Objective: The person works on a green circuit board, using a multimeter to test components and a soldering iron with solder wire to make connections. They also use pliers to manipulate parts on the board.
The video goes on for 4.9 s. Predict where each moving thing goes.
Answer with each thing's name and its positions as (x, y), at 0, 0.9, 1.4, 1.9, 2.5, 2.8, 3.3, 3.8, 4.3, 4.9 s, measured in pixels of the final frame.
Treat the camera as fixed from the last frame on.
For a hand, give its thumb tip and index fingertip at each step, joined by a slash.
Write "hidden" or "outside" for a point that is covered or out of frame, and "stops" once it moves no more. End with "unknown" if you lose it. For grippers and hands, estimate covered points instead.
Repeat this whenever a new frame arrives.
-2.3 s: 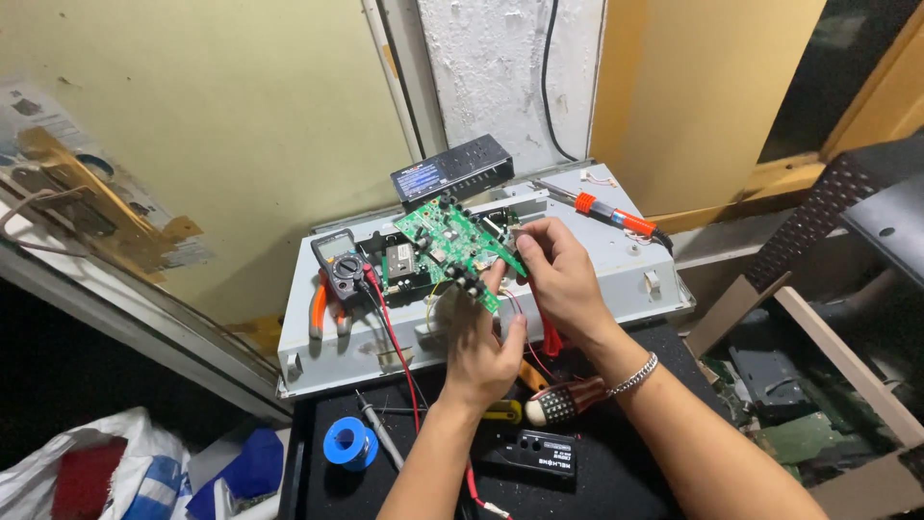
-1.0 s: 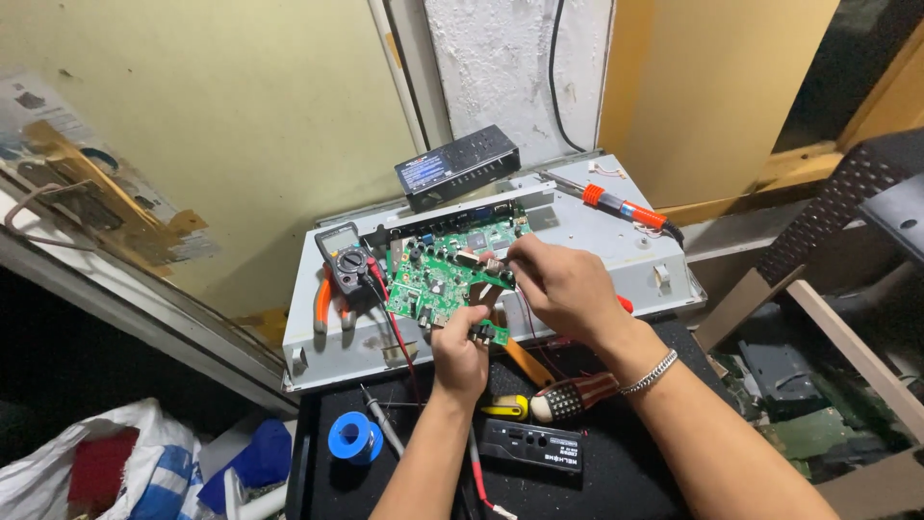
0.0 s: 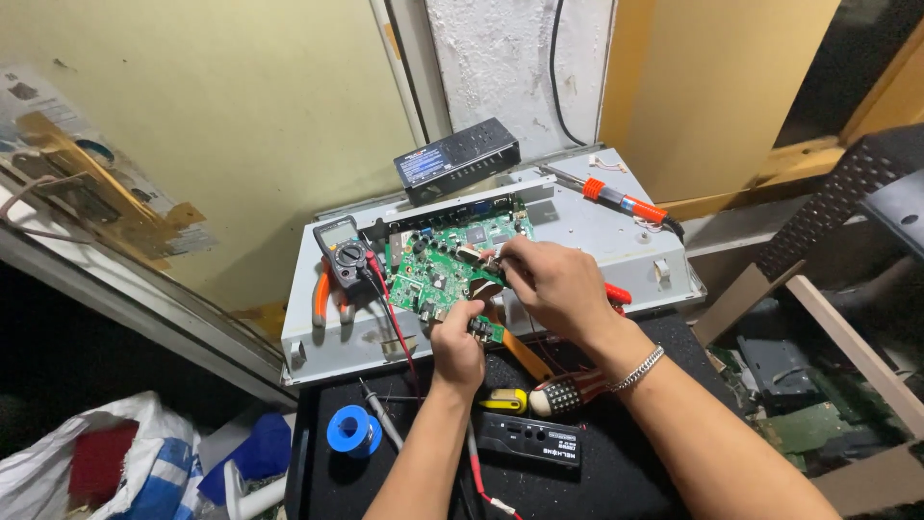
left hand: (480, 307)/(491, 309) (478, 305)/(494, 311) (470, 311)/(487, 318) (479, 303)/(490, 312) (476, 305)/(484, 318) (473, 310)/(480, 315) (477, 310)/(481, 318) (469, 304)/(470, 317) (471, 308)/(476, 311) (467, 304)/(474, 320)

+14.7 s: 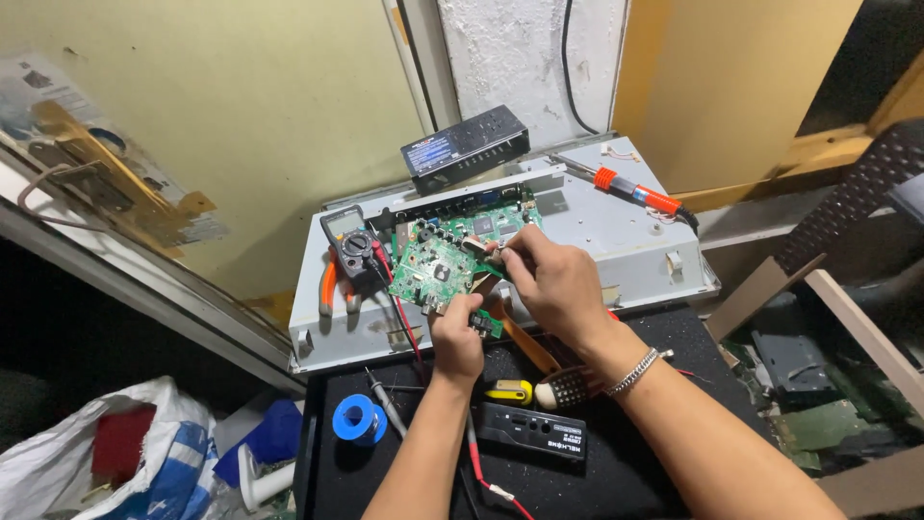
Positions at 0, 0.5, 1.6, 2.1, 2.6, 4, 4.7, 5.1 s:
green circuit board: (443, 273) (445, 274) (437, 274) (433, 275) (437, 272) (439, 269) (403, 270) (377, 274)
orange-handled paintbrush: (520, 338) (520, 338) (520, 338) (520, 338) (520, 338) (520, 338) (520, 338) (485, 268)
left hand: (479, 301)/(483, 302) (479, 299)/(483, 302) (468, 290)/(472, 299) (465, 293)/(471, 304) (468, 291)/(473, 296) (472, 287)/(481, 285) (415, 275)/(428, 261) (384, 275)/(402, 259)
right hand: (507, 252)/(509, 253) (506, 253)/(508, 253) (510, 254)/(511, 253) (506, 262)/(506, 259) (510, 248)/(510, 247) (512, 241)/(516, 231) (500, 277)/(493, 270) (494, 288)/(494, 257)

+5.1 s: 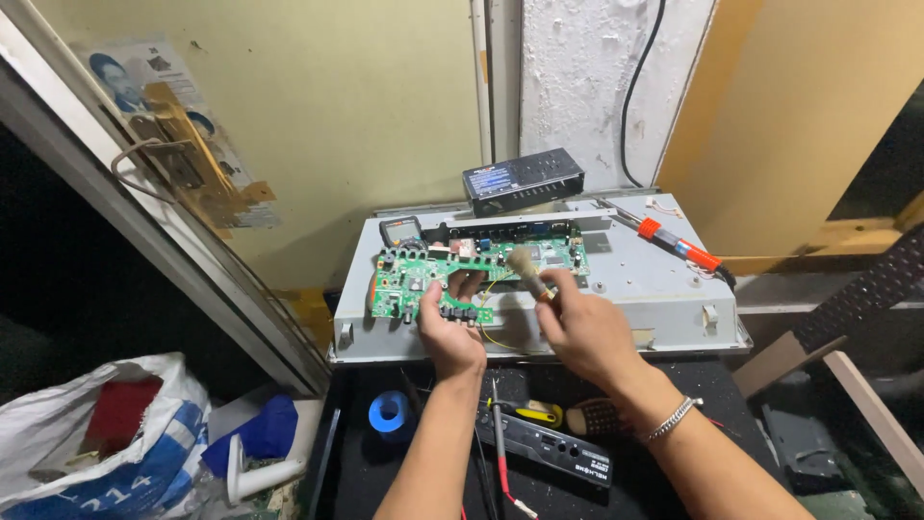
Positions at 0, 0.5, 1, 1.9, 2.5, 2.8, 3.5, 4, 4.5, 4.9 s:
green circuit board: (432, 282) (471, 274) (447, 274) (466, 274) (479, 272) (478, 271) (483, 275) (483, 273) (477, 267) (487, 266)
orange-handled paintbrush: (541, 290) (544, 286) (542, 344) stops
red utility knife: hidden hidden (608, 354) (549, 308) (545, 297) (540, 301) (546, 306) (558, 305) (571, 284) (551, 296)
left hand: (438, 284)/(456, 272) (496, 293)/(503, 294) (459, 284)/(480, 267) (474, 281)/(490, 278) (494, 284)/(510, 286) (491, 281)/(511, 290) (508, 283)/(509, 280) (498, 285)/(515, 290) (468, 272)/(511, 279) (476, 277)/(509, 287)
right hand: (540, 311)/(544, 283) (548, 300)/(540, 274) (578, 308)/(595, 311) (533, 311)/(535, 283) (533, 302)/(531, 286) (528, 306)/(528, 289) (525, 305)/(522, 263) (535, 297)/(525, 259) (554, 285)/(557, 264) (532, 297)/(534, 278)

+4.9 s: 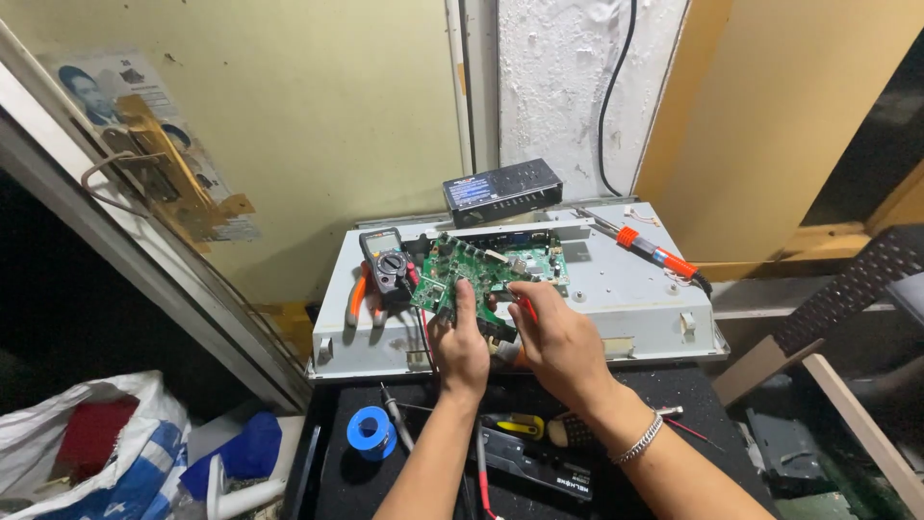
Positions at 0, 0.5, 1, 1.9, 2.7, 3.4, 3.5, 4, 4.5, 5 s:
green circuit board: (465, 279) (467, 279) (470, 277) (460, 279) (462, 279) (472, 283) (476, 283) (471, 287) (498, 272) (493, 267)
red utility knife: (527, 309) (522, 322) (523, 320) (529, 315) (559, 293) (566, 287) (573, 284) (553, 311) (556, 312) (549, 314)
left hand: (454, 290)/(488, 299) (456, 294)/(489, 304) (458, 294)/(490, 307) (461, 302)/(490, 320) (468, 304)/(495, 323) (485, 293)/(499, 295) (486, 297)/(494, 296) (498, 301)/(484, 285) (484, 284)/(474, 283) (508, 291)/(511, 299)
right hand: (510, 310)/(511, 290) (502, 318)/(497, 299) (506, 313)/(505, 294) (512, 307)/(507, 288) (550, 288)/(544, 264) (556, 278)/(552, 254) (564, 271)/(561, 248) (517, 300)/(522, 288) (525, 295)/(533, 286) (514, 302)/(525, 284)

